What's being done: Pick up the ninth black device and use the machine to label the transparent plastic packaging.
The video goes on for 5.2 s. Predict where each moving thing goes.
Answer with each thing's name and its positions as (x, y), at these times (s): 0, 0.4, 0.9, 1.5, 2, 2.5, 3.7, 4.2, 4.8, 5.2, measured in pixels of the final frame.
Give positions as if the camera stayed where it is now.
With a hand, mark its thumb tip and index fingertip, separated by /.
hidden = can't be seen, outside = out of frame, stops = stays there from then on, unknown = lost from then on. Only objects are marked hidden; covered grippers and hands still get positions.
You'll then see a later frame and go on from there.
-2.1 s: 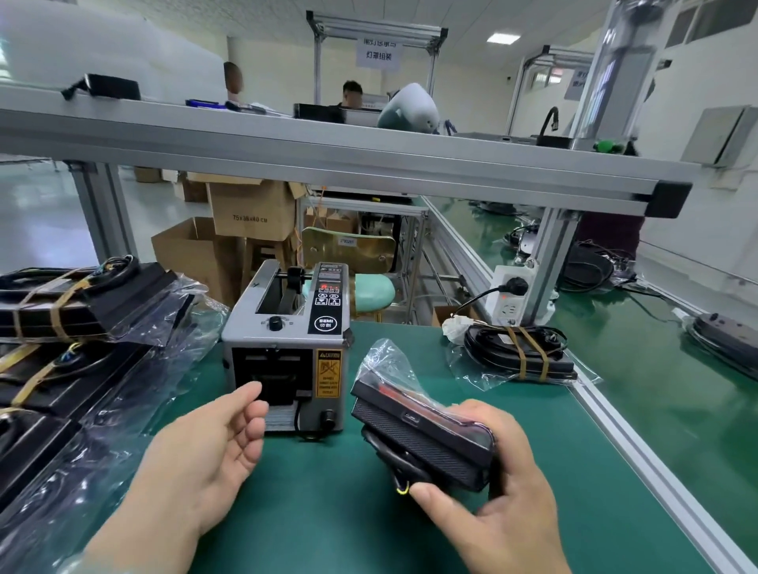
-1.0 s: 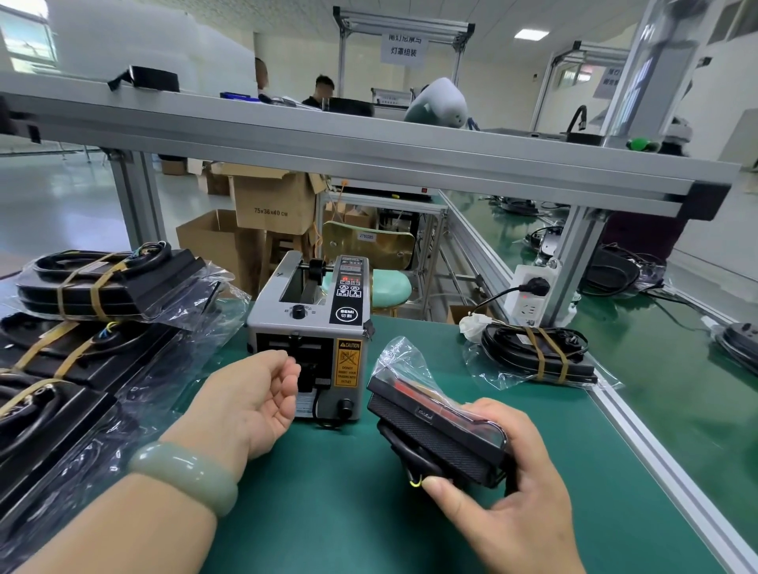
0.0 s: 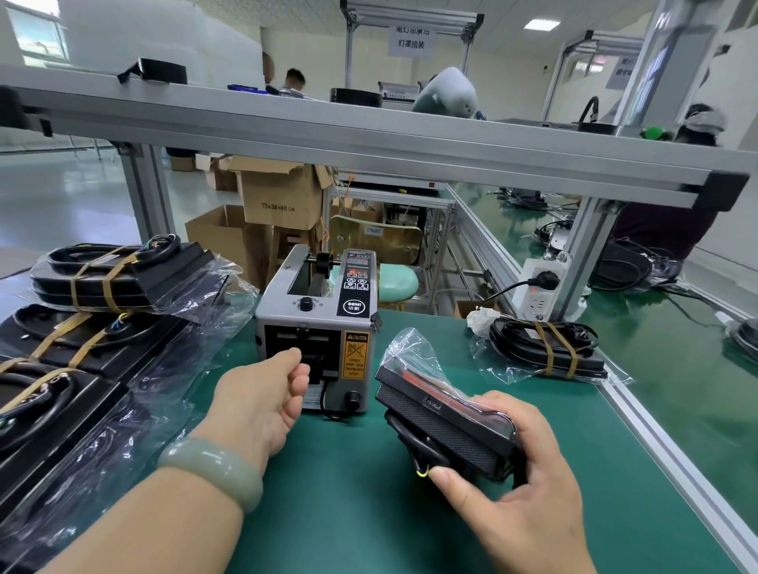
black device with red lens in clear plastic: (447, 415) (446, 416) (449, 415) (447, 416) (453, 413) (443, 423) (447, 426) (448, 427) (451, 436) (449, 449)
left hand: (299, 345)/(299, 358) (296, 352)/(300, 349) (293, 349)/(297, 355) (299, 339)/(299, 348) (345, 363)/(345, 375) (422, 392)/(429, 414) (422, 398)/(432, 413) (455, 411)/(417, 360) (390, 374)/(417, 386) (339, 388)/(338, 374)
right hand: (430, 480)/(465, 398) (429, 478)/(465, 403) (429, 478)/(466, 406) (427, 480)/(464, 408) (433, 475)/(474, 402) (424, 475)/(466, 405) (423, 469)/(465, 400) (434, 475)/(474, 399) (460, 504)/(469, 407) (468, 491)/(460, 426)

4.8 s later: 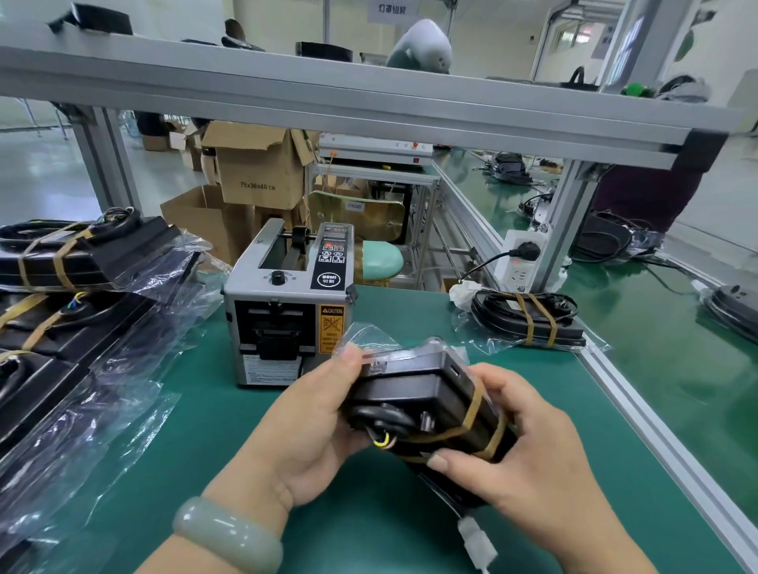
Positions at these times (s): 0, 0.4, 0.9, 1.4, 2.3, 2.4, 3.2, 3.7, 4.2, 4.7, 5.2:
black device with red lens in clear plastic: (426, 405) (425, 418) (413, 419) (412, 420) (408, 422) stops
left hand: (364, 345)/(394, 358) (315, 363)/(314, 349) (281, 346)/(276, 354) (276, 323)/(275, 328) (314, 356)/(324, 376) (325, 367)/(340, 378) (341, 371)/(350, 385) stops
right hand: (434, 470)/(442, 375) (443, 459)/(435, 395) (431, 462)/(422, 393) (430, 464)/(420, 396) (427, 466)/(418, 400) (425, 464)/(418, 398) stops

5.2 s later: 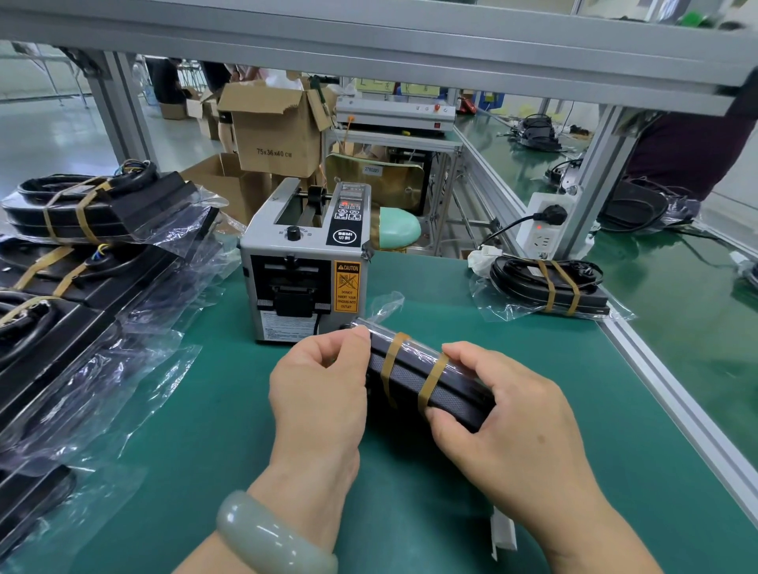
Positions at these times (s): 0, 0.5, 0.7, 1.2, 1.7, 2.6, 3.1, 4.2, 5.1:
black device with red lens in clear plastic: (419, 374) (418, 374) (419, 374) (429, 372) (426, 374) (430, 371) (422, 373) (419, 373) (405, 365)
left hand: (358, 321)/(364, 334) (357, 323)/(343, 319) (356, 308)/(369, 312) (377, 313)/(393, 308) (351, 324)/(373, 308) (308, 297)/(329, 298) (300, 300)/(299, 305) (285, 278)/(291, 284) (420, 372)/(442, 373)
right hand: (435, 412)/(432, 353) (436, 412)/(434, 353) (435, 413)/(432, 354) (439, 414)/(435, 349) (440, 416)/(434, 351) (451, 430)/(448, 350) (441, 432)/(437, 354) (429, 440)/(438, 351) (469, 360)/(428, 354)

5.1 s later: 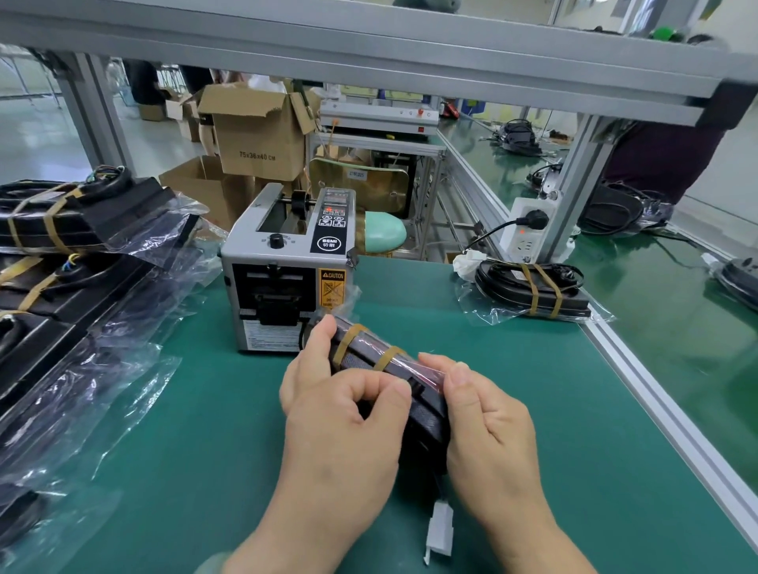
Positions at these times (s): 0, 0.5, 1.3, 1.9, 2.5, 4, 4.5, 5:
black device with red lens in clear plastic: (391, 375) (386, 374) (385, 374) (387, 374) (387, 375) (391, 385) (400, 392) (394, 373)
left hand: (406, 381)/(428, 382) (407, 384)/(432, 400) (398, 384)/(414, 410) (408, 384)/(422, 402) (411, 389)/(401, 383) (401, 377)/(392, 296) (417, 433)/(413, 325) (388, 392)/(393, 399)
right hand: (455, 368)/(415, 363) (449, 367)/(409, 363) (449, 368)/(410, 365) (452, 366)/(414, 363) (451, 369)/(412, 362) (451, 369)/(408, 374) (443, 354)/(414, 366) (466, 360)/(424, 373)

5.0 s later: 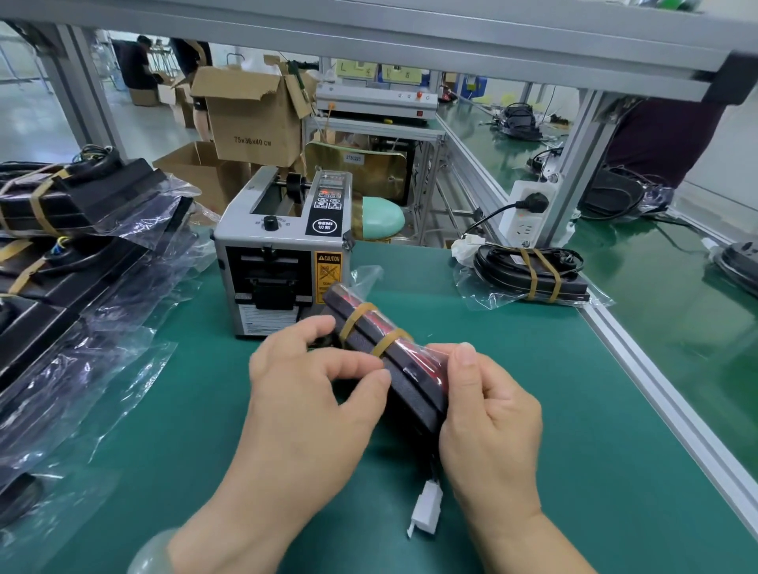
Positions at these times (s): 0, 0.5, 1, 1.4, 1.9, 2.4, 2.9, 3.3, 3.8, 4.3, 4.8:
black device with red lens in clear plastic: (391, 355) (371, 359) (372, 358) (376, 357) (381, 355) (388, 351) (388, 350) (387, 352) (397, 354) (421, 374) (421, 353)
left hand: (385, 374)/(389, 381) (387, 373)/(404, 382) (383, 370)/(404, 381) (400, 367)/(412, 370) (388, 372)/(401, 397) (394, 356)/(412, 384) (398, 354)/(419, 366) (403, 363)/(405, 384) (426, 345)/(384, 331) (460, 377)/(454, 338) (418, 326)/(416, 315)
right hand: (464, 342)/(421, 356) (446, 355)/(406, 355) (446, 356)/(405, 356) (447, 351)/(409, 354) (450, 351)/(413, 357) (461, 345)/(417, 351) (462, 341)/(419, 351) (457, 340)/(417, 350) (465, 338)/(422, 351) (471, 331)/(428, 352) (539, 325)/(523, 302)

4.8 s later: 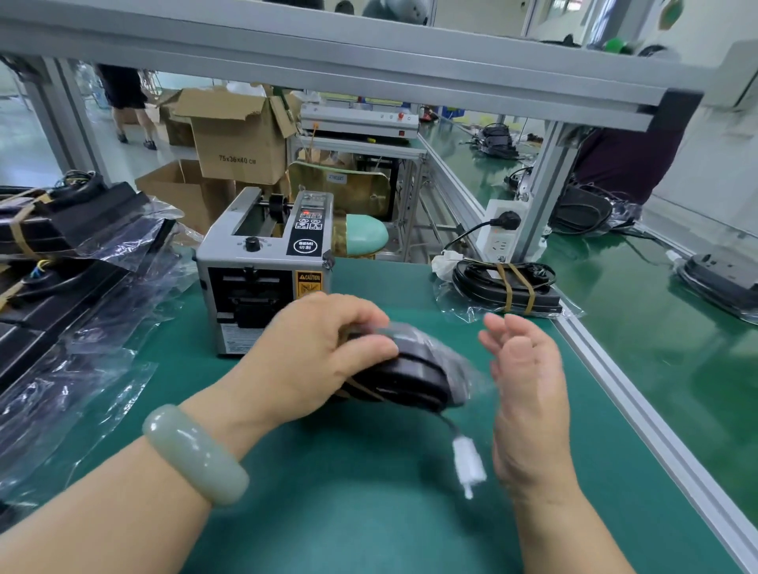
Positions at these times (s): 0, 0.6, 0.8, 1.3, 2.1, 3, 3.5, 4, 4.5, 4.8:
black device with red lens in clear plastic: (397, 367) (383, 372) (375, 378) (417, 358) (415, 360) (403, 365) (395, 371) stops
left hand: (393, 341)/(393, 331) (382, 280)/(385, 298) (376, 297)/(378, 298) (248, 306)/(248, 313) (256, 287)/(261, 293) (329, 324)/(337, 343) (355, 348)/(375, 365) (353, 349)/(371, 362) (358, 349)/(364, 360) (363, 351)/(354, 360)
right hand: (503, 338)/(493, 316) (404, 392)/(431, 323) (402, 400)/(466, 285) (414, 394)/(431, 327) (400, 395)/(424, 332) (401, 398)/(416, 329) (396, 405)/(408, 334) stops

